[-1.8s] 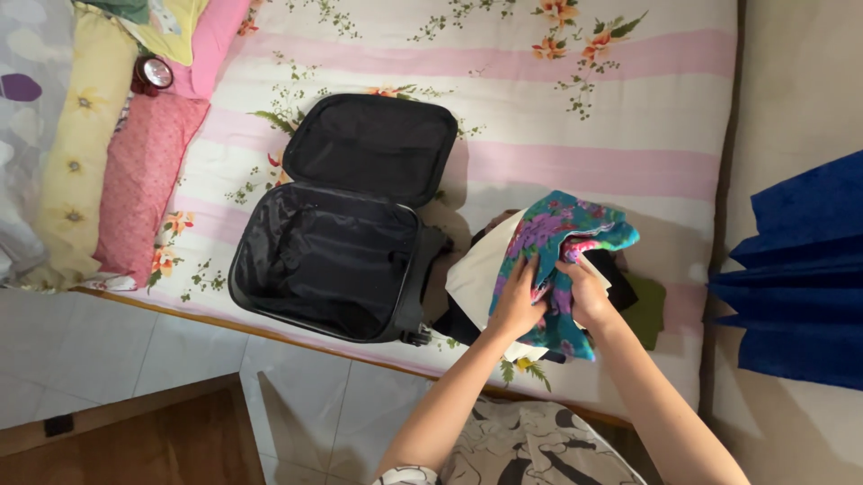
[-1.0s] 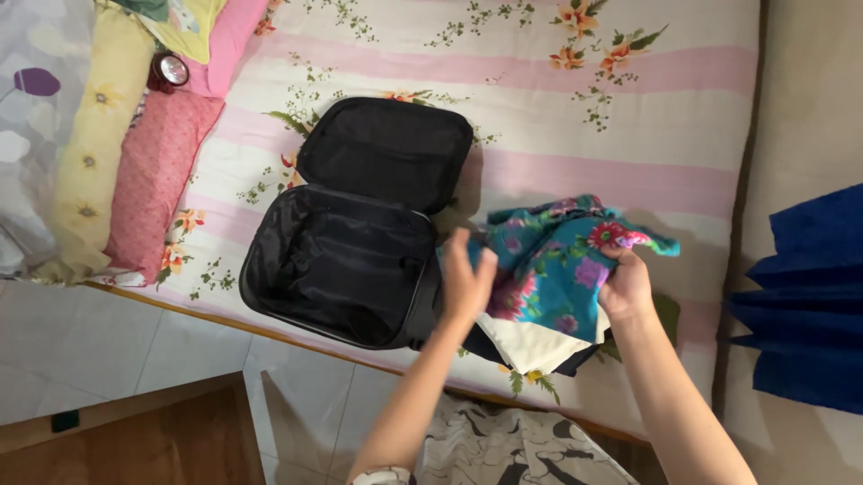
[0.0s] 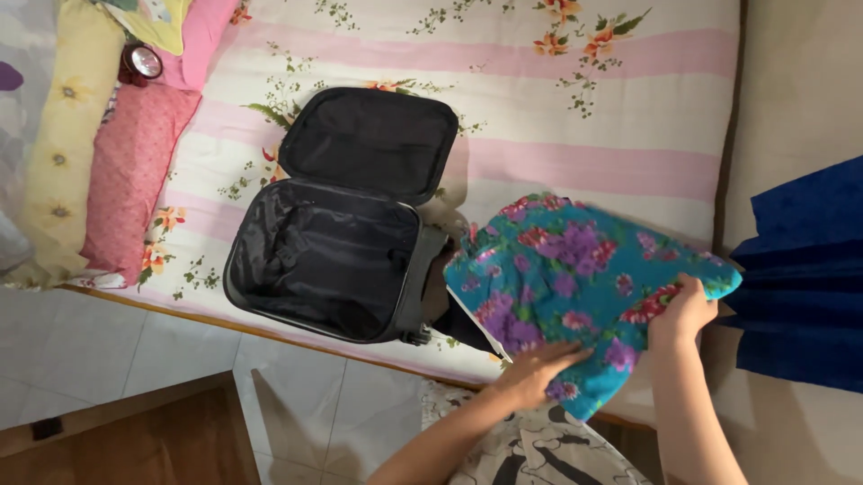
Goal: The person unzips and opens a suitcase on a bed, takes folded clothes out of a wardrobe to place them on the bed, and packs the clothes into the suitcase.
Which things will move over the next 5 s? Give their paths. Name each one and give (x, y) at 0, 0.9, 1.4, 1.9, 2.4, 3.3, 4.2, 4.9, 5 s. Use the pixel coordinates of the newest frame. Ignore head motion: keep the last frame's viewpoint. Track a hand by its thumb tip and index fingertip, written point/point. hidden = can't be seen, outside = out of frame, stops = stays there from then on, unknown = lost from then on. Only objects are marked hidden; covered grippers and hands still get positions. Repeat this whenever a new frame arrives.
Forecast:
teal floral garment: (573, 286) (522, 265) (508, 254) (529, 269) (533, 286) (551, 263) (548, 280) (464, 257) (429, 258)
left hand: (579, 397)/(589, 351) (488, 320)/(482, 318) (472, 285)/(432, 259) (492, 270)/(494, 255) (500, 336)/(497, 311) (520, 281)/(505, 260) (563, 313)/(573, 291) (475, 285)/(449, 257) (443, 289)/(418, 256)
right hand: (683, 278)/(688, 274) (567, 268)/(569, 275) (537, 257)/(530, 239) (573, 235)/(562, 229) (591, 326)/(588, 316) (588, 259)/(600, 235) (580, 277)/(589, 254) (490, 263)/(489, 257) (448, 258)/(451, 254)

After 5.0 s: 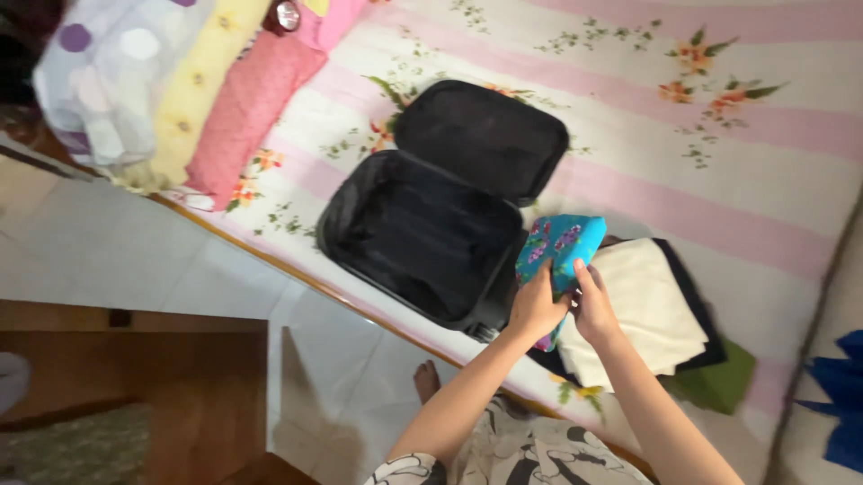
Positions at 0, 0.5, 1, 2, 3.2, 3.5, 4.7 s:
teal floral garment: (558, 261) (437, 233) (403, 219) (397, 186) (400, 169) (398, 177) (380, 174)
left hand: (573, 294)/(549, 257) (429, 233)/(405, 209) (387, 191)/(392, 194) (371, 166)/(372, 160) (385, 163)/(394, 146) (386, 173)/(393, 154) (381, 177)/(396, 137)
right hand: (580, 265)/(574, 262) (443, 237)/(445, 226) (420, 206)/(412, 210) (398, 155)/(399, 165) (384, 163)/(397, 146) (384, 161)/(401, 147) (390, 153)/(408, 143)

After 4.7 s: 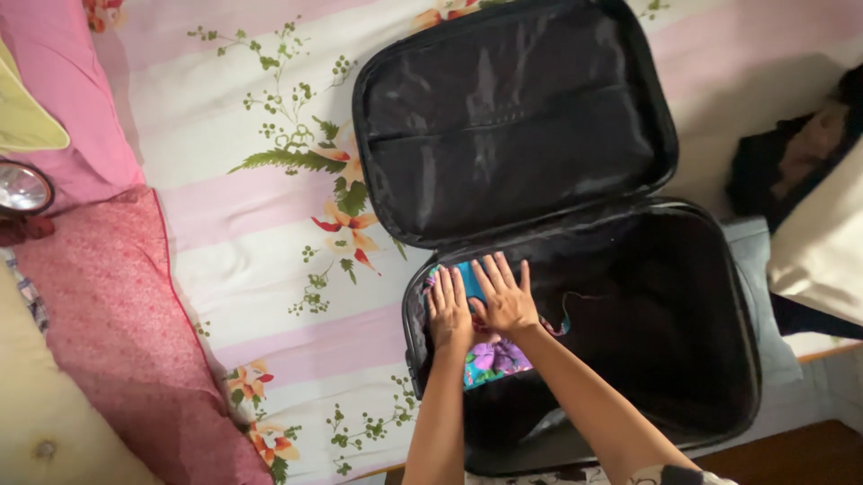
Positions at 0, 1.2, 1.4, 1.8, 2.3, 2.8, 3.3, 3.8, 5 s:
cream garment: (825, 242) outside (860, 195) (851, 197) outside outside outside outside outside
left hand: (494, 334)/(450, 269) outside outside outside outside outside outside outside outside
right hand: (472, 299)/(476, 261) outside outside outside outside outside outside outside outside

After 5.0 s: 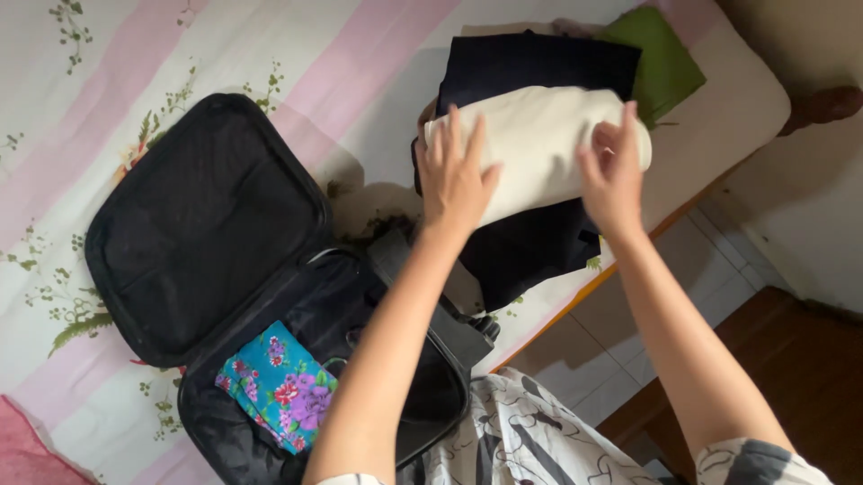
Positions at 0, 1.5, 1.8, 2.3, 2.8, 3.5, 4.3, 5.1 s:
cream garment: (537, 148) (332, 351) (248, 416) (249, 399) (243, 402) (268, 372) (261, 391) (257, 392)
left hand: (499, 166)/(479, 113) (260, 430)/(282, 373) (203, 479)/(206, 445) (223, 449)/(207, 438) (199, 412)/(165, 402) (224, 372)/(207, 358) (308, 470)/(306, 465) outside/(240, 456)
right hand: (583, 146)/(633, 102) (312, 404)/(319, 358) (206, 462)/(225, 415) (215, 411)/(242, 391) (219, 394)/(216, 367) (239, 366)/(227, 342) (336, 429)/(341, 420) (278, 461)/(252, 424)

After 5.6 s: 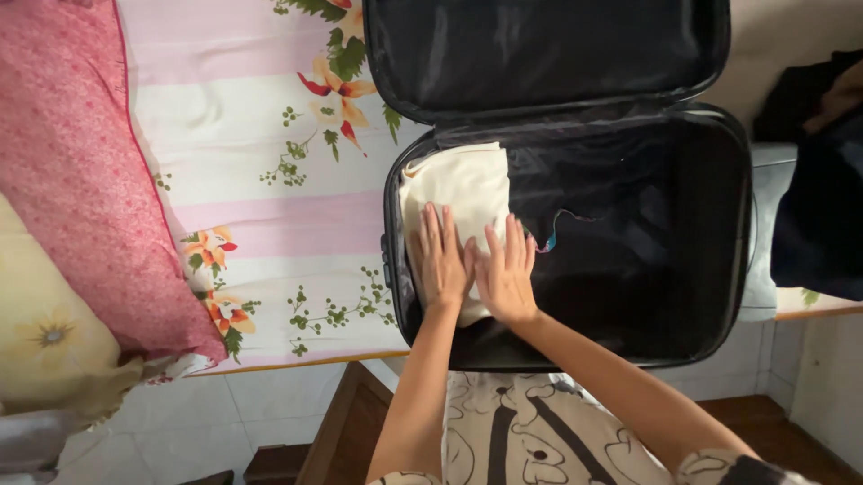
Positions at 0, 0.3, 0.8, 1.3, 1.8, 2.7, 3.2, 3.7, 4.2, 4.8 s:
cream garment: (456, 222) (455, 212) (457, 212) (486, 314) outside stops
dark navy garment: (823, 216) (823, 216) (823, 216) (823, 216) (823, 216) (812, 164) (861, 160) outside outside outside
left hand: (467, 240)/(441, 207) (460, 237)/(435, 205) (462, 235)/(436, 202) (506, 284)/(489, 237) (815, 283)/outside outside outside unknown
right hand: (479, 264)/(493, 227) (468, 249)/(474, 213) (469, 247)/(477, 211) (598, 272)/(639, 237) outside outside outside unknown

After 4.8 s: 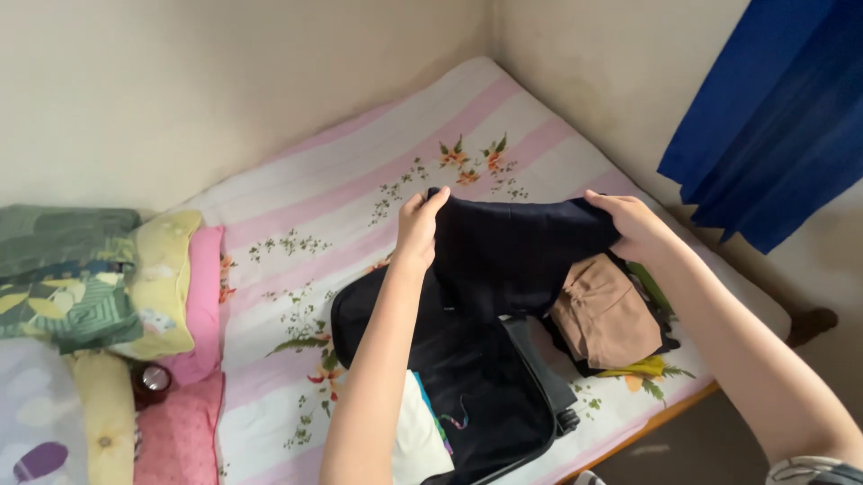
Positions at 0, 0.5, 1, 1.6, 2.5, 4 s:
dark navy garment: (512, 253) (515, 239) (480, 303) (512, 312) (508, 263) (609, 324)
left hand: (445, 192)/(443, 198) (423, 194)/(414, 193) (442, 201)/(445, 191) (469, 248)/(450, 209) (456, 265)/(443, 245) (584, 361)/(590, 356)
right hand: (593, 192)/(581, 202) (620, 176)/(624, 165) (546, 316)/(535, 309) (472, 243)/(467, 226) (584, 202)/(578, 192) (701, 362)/(695, 357)

